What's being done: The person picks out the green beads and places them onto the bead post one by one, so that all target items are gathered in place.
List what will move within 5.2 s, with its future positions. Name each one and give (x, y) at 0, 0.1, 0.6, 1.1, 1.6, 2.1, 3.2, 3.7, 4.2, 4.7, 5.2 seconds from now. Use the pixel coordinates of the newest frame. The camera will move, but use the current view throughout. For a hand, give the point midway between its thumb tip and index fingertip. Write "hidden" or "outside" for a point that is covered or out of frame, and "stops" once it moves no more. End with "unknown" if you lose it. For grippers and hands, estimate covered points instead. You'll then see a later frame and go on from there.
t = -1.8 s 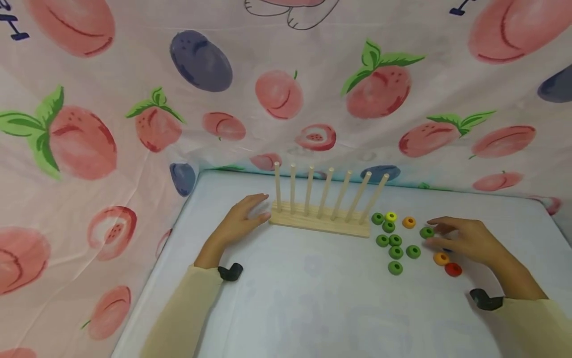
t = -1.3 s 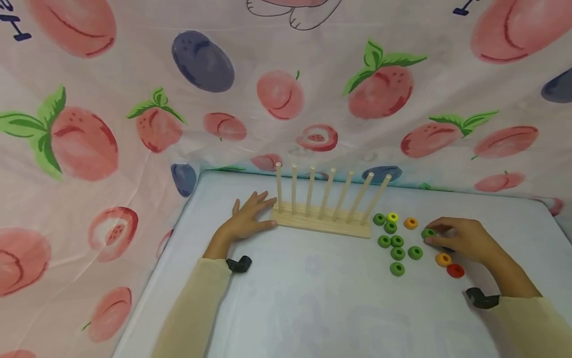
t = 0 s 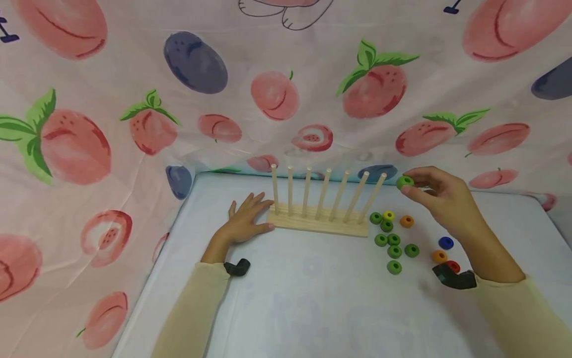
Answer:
green wooden bead: (405, 183) (402, 177) (377, 168) (365, 172) (362, 177) (362, 179) (345, 220) stops
right hand: (403, 183) (400, 176) (377, 169) (365, 173) (362, 180) (361, 181) (367, 185) (381, 195) (379, 213) stops

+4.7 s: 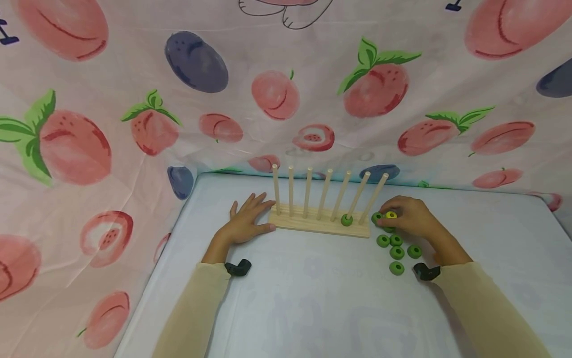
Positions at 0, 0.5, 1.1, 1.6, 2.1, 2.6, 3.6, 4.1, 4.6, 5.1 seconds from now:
green wooden bead: (377, 218) (378, 215) (383, 203) (390, 187) (396, 163) (373, 167) (365, 177) (365, 176) (363, 184) (349, 217)
right hand: (379, 218) (380, 214) (384, 204) (392, 188) (395, 163) (373, 168) (365, 177) (365, 177) (365, 177) (374, 182)

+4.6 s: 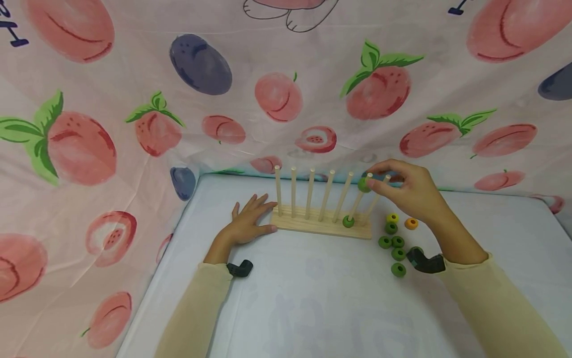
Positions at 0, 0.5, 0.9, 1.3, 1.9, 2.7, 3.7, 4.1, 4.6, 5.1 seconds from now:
green wooden bead: (365, 185) (351, 218) stops
green wooden bead: (391, 229) (391, 229) (391, 229) (391, 229) (390, 228) (389, 228) (395, 212) (398, 197) (402, 168) (376, 167)
right hand: (368, 179) (376, 184) (387, 198) (394, 209) (391, 228) (389, 228) (394, 212) (397, 197) (400, 166) (375, 164)

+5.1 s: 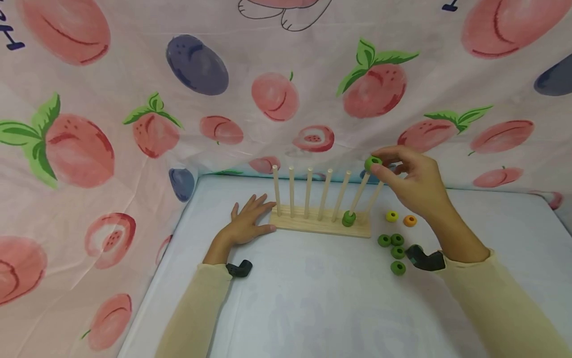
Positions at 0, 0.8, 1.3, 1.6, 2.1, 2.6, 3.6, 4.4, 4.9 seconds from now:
green wooden bead: (373, 165) (366, 174) (363, 178) (364, 178) (354, 204) (351, 212) stops
right hand: (373, 162) (365, 173) (363, 176) (363, 177) (364, 176) (375, 193) (384, 237) (386, 239) (389, 231)

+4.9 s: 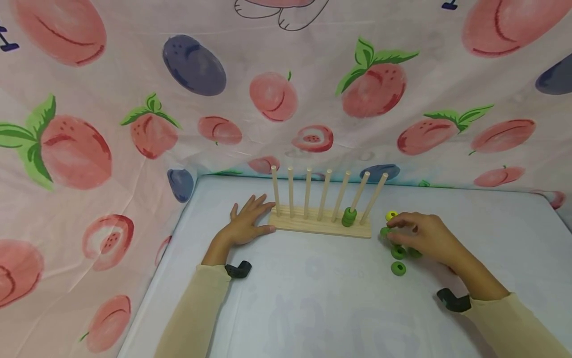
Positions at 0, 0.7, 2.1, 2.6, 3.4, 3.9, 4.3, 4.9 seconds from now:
green wooden bead: (387, 234) (381, 254) (391, 212) (398, 175) (371, 167) (366, 171) (365, 175) (362, 179)
right hand: (388, 231) (381, 250) (391, 212) (397, 174) (372, 166) (367, 171) (366, 174) (365, 179)

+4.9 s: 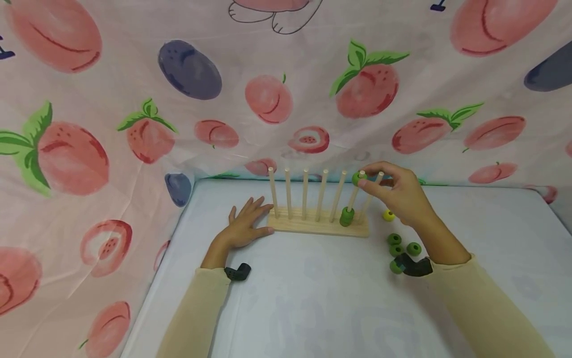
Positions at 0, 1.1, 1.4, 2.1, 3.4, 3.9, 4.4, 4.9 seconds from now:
green wooden bead: (358, 179) (349, 208) stops
green wooden bead: (414, 249) (414, 249) (414, 249) (414, 249) (413, 247) (415, 235) (410, 210) (403, 179)
right hand: (361, 178) (385, 198) (397, 210) (409, 232) (411, 248) (411, 238) (406, 211) (400, 177)

